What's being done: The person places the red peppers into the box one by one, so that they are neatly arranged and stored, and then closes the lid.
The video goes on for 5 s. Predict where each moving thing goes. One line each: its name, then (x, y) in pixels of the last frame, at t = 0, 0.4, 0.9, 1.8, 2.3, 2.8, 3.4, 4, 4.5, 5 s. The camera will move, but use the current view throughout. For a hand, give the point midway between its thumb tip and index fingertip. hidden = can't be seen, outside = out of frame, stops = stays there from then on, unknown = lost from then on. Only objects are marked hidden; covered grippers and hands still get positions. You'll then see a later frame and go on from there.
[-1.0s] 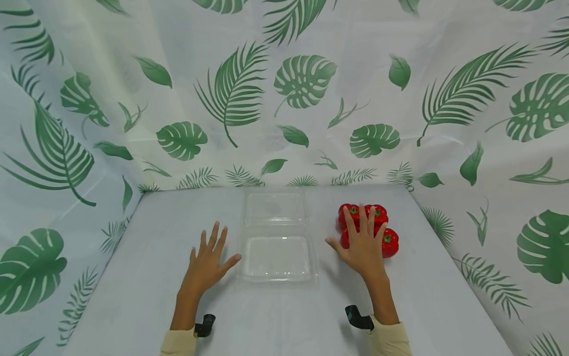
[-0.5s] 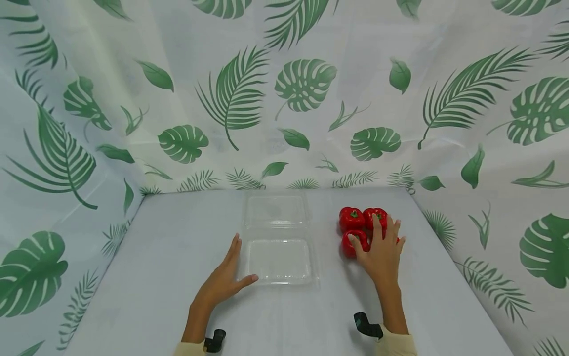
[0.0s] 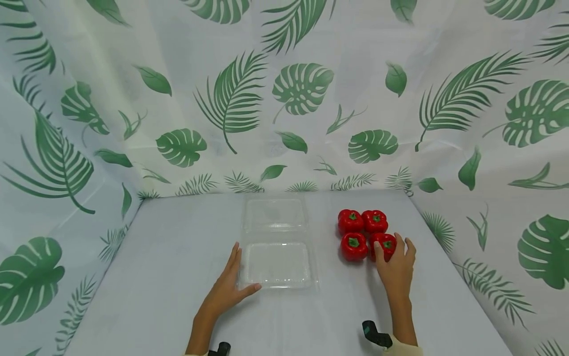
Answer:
red bell pepper: (383, 246) (384, 247) (384, 246) (388, 248) (398, 248) (391, 238) (362, 231) (320, 231) (295, 237) (281, 242)
right hand: (396, 239) (394, 242) (394, 241) (399, 245) (407, 246) (397, 233) (369, 227) (332, 231) (304, 236) (289, 240)

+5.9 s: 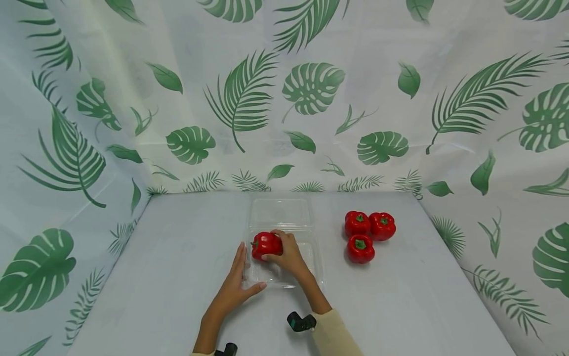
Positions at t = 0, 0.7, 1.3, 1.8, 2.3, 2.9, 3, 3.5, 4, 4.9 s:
right hand: (276, 243) (276, 243) (277, 245) (277, 244) (278, 244) (281, 244) (283, 243) (303, 233) (349, 223) (369, 244)

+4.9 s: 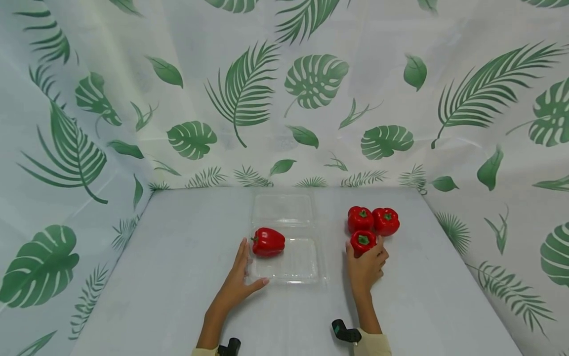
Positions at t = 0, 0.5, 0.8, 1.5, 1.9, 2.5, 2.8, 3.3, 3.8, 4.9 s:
red bell pepper: (363, 243) (362, 243) (362, 244) (361, 244) (350, 238) (345, 235) (345, 237) (340, 235) (329, 233) (306, 236)
right hand: (373, 240) (371, 241) (370, 242) (368, 241) (357, 236) (354, 234) (356, 231) (350, 232) (340, 230) (316, 235)

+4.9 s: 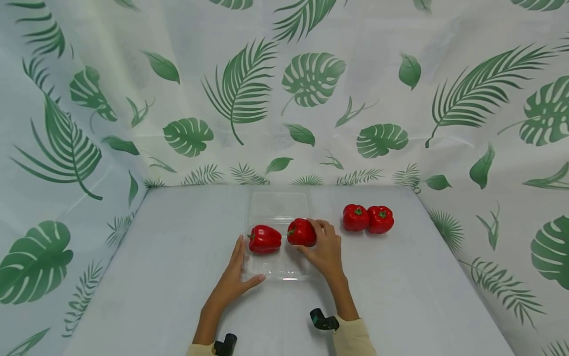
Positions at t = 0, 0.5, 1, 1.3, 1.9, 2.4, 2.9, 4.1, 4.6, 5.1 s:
right hand: (312, 233) (308, 235) (306, 237) (306, 238) (306, 238) (308, 238) (308, 238) (358, 225) (390, 221) (392, 222)

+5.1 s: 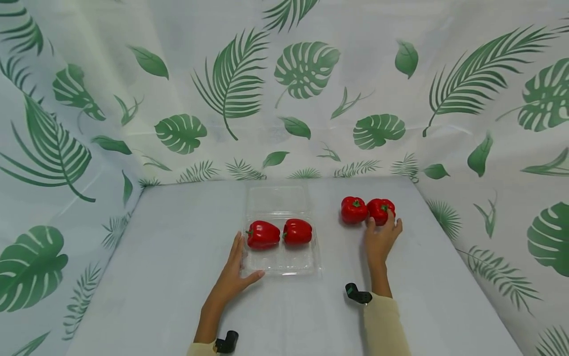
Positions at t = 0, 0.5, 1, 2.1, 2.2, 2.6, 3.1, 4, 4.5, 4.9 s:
red bell pepper: (380, 212) (382, 215) (384, 219) (387, 226) (386, 226) (382, 226) (378, 227) (343, 224) (317, 225) (290, 238)
right hand: (390, 214) (391, 216) (398, 219) (397, 221) (395, 221) (391, 221) (387, 222) (353, 221) (329, 224) (303, 236)

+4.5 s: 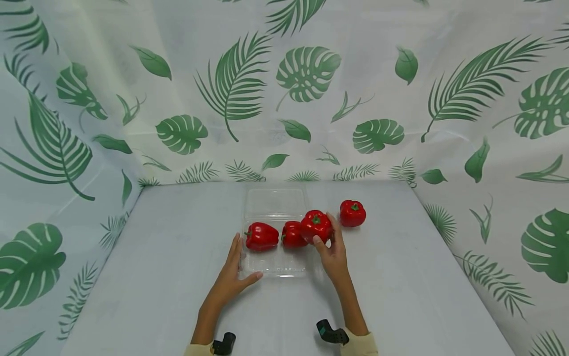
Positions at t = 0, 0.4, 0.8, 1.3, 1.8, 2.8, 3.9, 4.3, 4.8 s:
red bell pepper: (317, 227) (289, 240) (275, 251) (267, 255) (265, 256) stops
right hand: (328, 226) (302, 238) (285, 248) (275, 253) (273, 255) (271, 256) (276, 257) (274, 255) (269, 256)

